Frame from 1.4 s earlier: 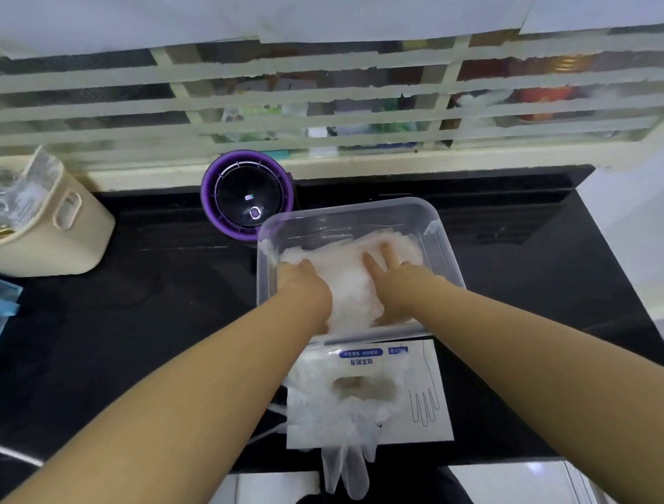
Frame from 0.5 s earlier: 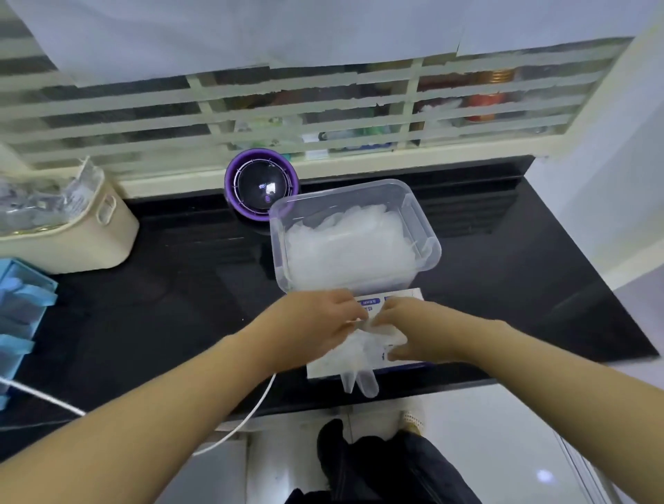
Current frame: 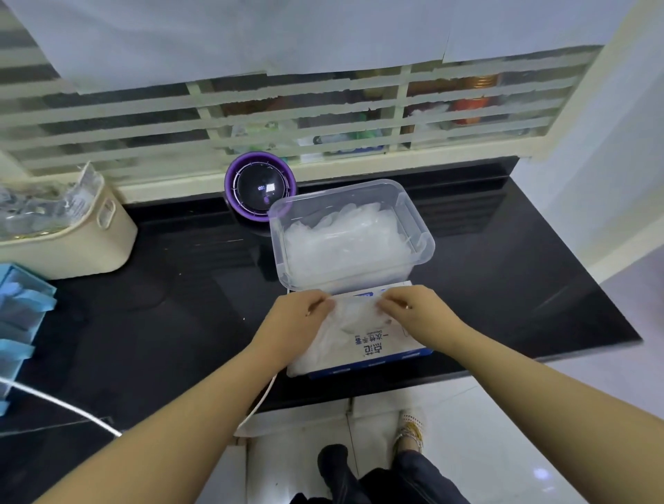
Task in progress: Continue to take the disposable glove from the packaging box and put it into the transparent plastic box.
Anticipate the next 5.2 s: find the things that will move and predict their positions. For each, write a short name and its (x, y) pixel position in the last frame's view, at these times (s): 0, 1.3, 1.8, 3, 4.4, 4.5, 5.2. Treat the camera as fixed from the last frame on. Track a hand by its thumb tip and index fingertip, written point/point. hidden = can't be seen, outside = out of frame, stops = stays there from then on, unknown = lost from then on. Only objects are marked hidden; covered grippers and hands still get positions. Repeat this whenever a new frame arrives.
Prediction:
clear disposable glove: (348, 317) (385, 321) (407, 292) (351, 222) (337, 245) (339, 251) hidden
left hand: (330, 296)/(336, 306) (364, 315)/(361, 253) (340, 326)/(358, 326) (336, 210)/(338, 199) (342, 255)/(337, 263) (344, 255)/(330, 263) (338, 234)/(343, 220)
right hand: (378, 298)/(382, 318) (393, 270)/(379, 293) (447, 251)/(427, 262) (389, 229)/(374, 224) (348, 262)/(339, 217) (359, 273)/(346, 221) (374, 265)/(367, 250)

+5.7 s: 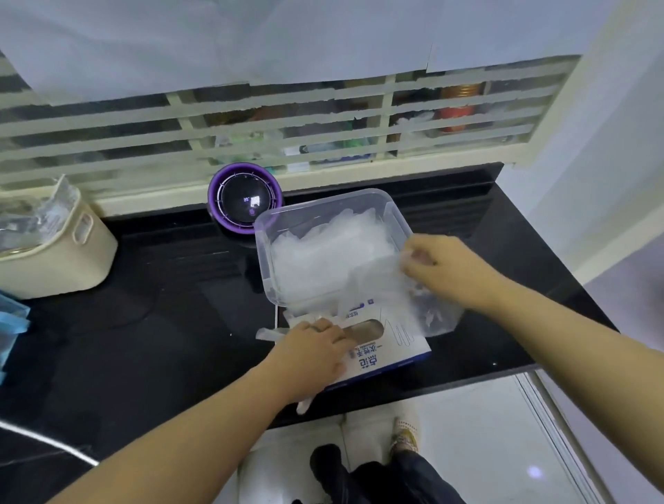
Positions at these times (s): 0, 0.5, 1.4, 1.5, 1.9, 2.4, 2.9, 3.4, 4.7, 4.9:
clear disposable glove: (403, 291) (355, 232) (329, 250) (324, 258) (336, 242) (345, 144) (333, 239) (328, 258) hidden hidden
clear disposable glove: hidden hidden hidden hidden (327, 358) (327, 358) (327, 358) (327, 358) (348, 336) (350, 323)
left hand: (347, 354)/(359, 331) (324, 235)/(340, 252) (279, 228)/(300, 224) (280, 229)/(300, 226) (317, 211)/(341, 208) (302, 131)/(318, 118) (302, 263)/(326, 258) (307, 277)/(314, 279) (335, 354)/(335, 337) (326, 319)/(323, 327)
right hand: (404, 260)/(403, 269) (380, 239)/(369, 240) (414, 244)/(408, 246) (435, 210)/(432, 201) (340, 222)/(343, 168) (395, 92)/(378, 101) (358, 264)/(349, 264) (352, 282)/(327, 233) (360, 322)/(366, 328) (370, 297)/(366, 308)

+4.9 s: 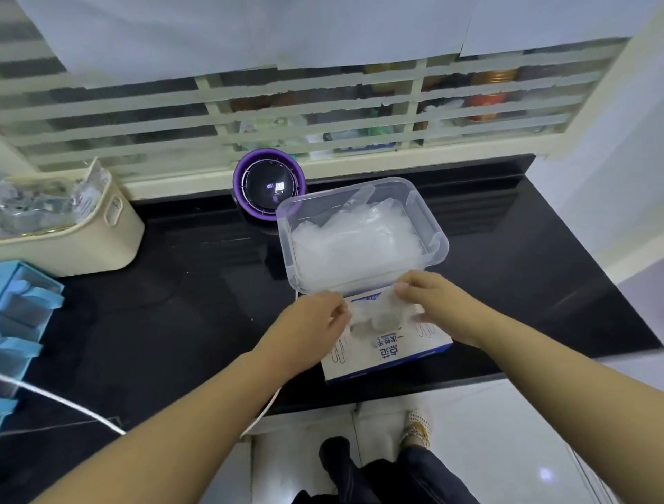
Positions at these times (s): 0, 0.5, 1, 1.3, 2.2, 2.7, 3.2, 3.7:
clear disposable glove: (373, 312) (358, 253) (344, 252) (347, 254) (380, 130) (353, 211) (350, 233) (354, 252)
left hand: (349, 307)/(345, 315) (303, 245)/(315, 256) (311, 240)/(329, 247) (298, 257)/(300, 254) (319, 151)/(335, 136) (311, 188)/(332, 170) (347, 271)/(354, 260) (343, 288)/(336, 244)
right hand: (393, 287)/(389, 298) (428, 193)/(413, 218) (379, 203)/(370, 227) (373, 223)/(367, 224) (428, 96)/(411, 85) (367, 243)/(355, 244) (364, 260)/(338, 217) (371, 279)/(362, 240)

